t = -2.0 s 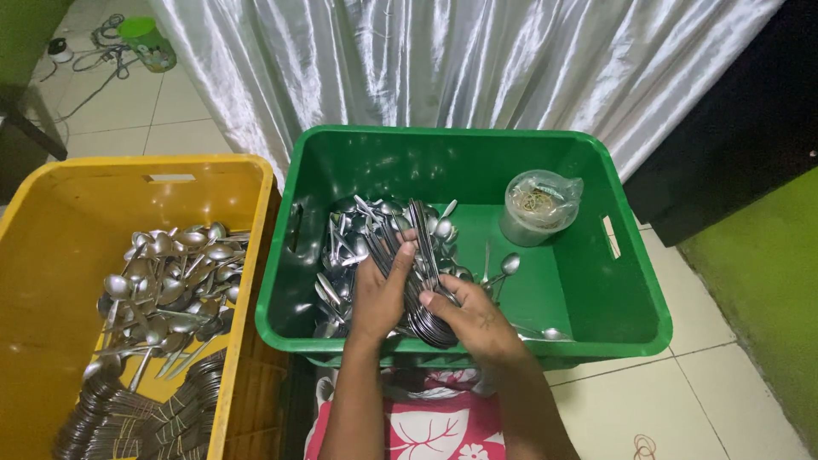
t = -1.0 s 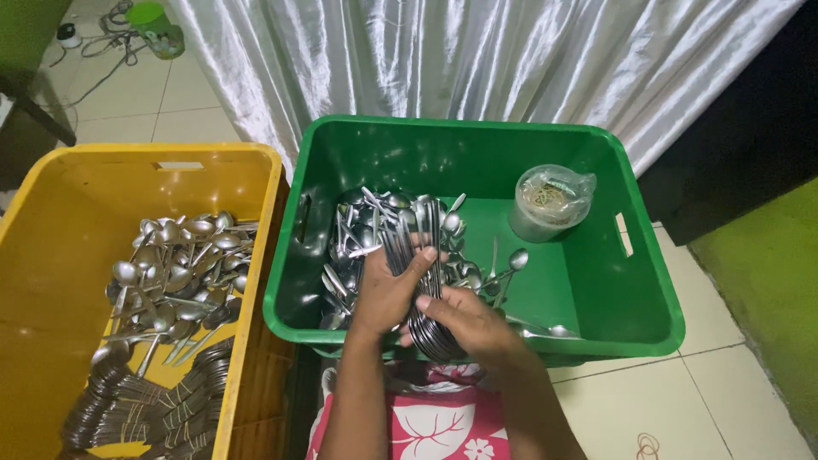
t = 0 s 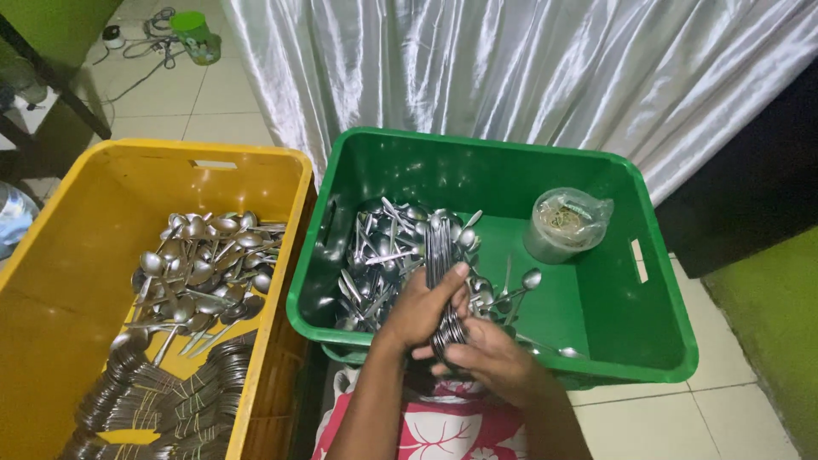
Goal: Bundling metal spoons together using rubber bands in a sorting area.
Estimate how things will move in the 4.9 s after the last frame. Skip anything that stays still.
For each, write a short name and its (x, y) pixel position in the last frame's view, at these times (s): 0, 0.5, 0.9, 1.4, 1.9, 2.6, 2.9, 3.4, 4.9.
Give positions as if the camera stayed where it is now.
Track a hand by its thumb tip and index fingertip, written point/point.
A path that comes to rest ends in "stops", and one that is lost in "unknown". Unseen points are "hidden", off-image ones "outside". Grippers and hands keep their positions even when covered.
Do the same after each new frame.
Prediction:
bundle of metal spoons: (442, 286) (503, 336) (517, 289) (518, 281) (482, 270) (498, 274) (510, 281) (544, 301) (459, 264)
left hand: (464, 268)/(459, 305) (516, 350)/(516, 362) (517, 323)/(510, 332) (536, 340)/(519, 333) (491, 295)/(498, 297) (510, 300)/(522, 309) (519, 307)/(528, 320) (544, 338)/(544, 347) (478, 289)/(483, 295)
right hand: (453, 352)/(431, 331) (486, 332)/(472, 324) (510, 272)/(498, 264) (522, 237)/(512, 229) (500, 388)/(492, 295) (507, 372)/(506, 302) (557, 308)/(547, 276) (524, 297)/(523, 271) (582, 220)/(579, 217)

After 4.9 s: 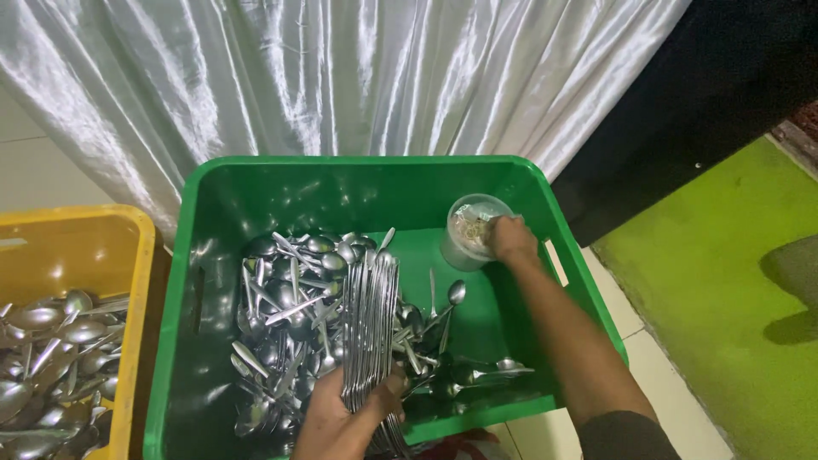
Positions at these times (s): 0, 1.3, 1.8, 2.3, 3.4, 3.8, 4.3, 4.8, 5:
bundle of metal spoons: (369, 351) (430, 380) (458, 406) outside (436, 443) (433, 440) (387, 407) outside outside
yellow rubber band: hidden (510, 318) (481, 380) outside (472, 442) (454, 425) (463, 407) outside (492, 437)
left hand: (398, 386)/(405, 383) (446, 423)/(440, 399) (472, 432)/(467, 456) outside (441, 446)/outside (442, 455)/outside (394, 412)/(419, 426) outside outside
right hand: (491, 236)/(488, 232) (507, 371)/(486, 279) (492, 425)/(455, 358) outside outside/(440, 365) (446, 449)/(438, 342) (558, 418)/(535, 331) outside/(464, 375) (506, 401)/(478, 366)

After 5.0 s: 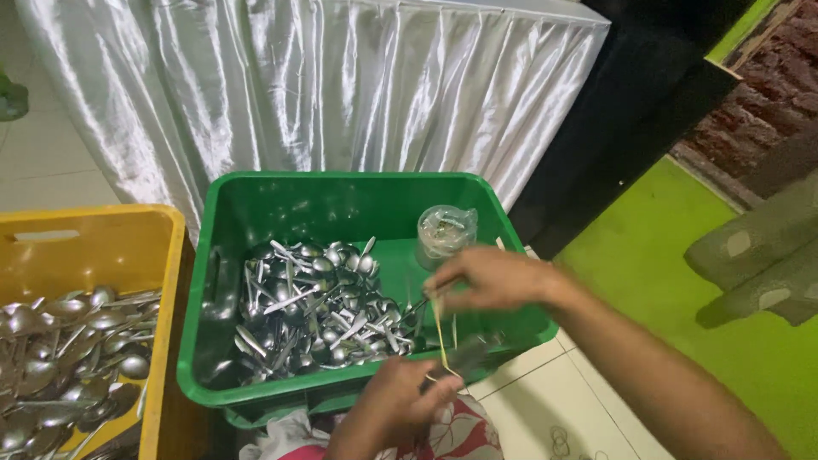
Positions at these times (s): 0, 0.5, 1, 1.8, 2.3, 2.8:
bundle of metal spoons: (450, 368) (381, 359) (419, 357) (407, 362) (414, 363) (424, 358)
yellow rubber band: (441, 337) (411, 384) (452, 321) (429, 358) (448, 349) (445, 331)
left hand: (453, 384)/(450, 381) (376, 351)/(390, 370) (427, 361)/(425, 382) (398, 334)/(415, 366) (405, 336)/(423, 353) (424, 346)/(428, 369)
right hand: (448, 308)/(430, 293) (485, 414)/(481, 410) (442, 340)/(426, 290) (463, 386)/(471, 394) (511, 347)/(500, 346) (441, 336)/(430, 304)

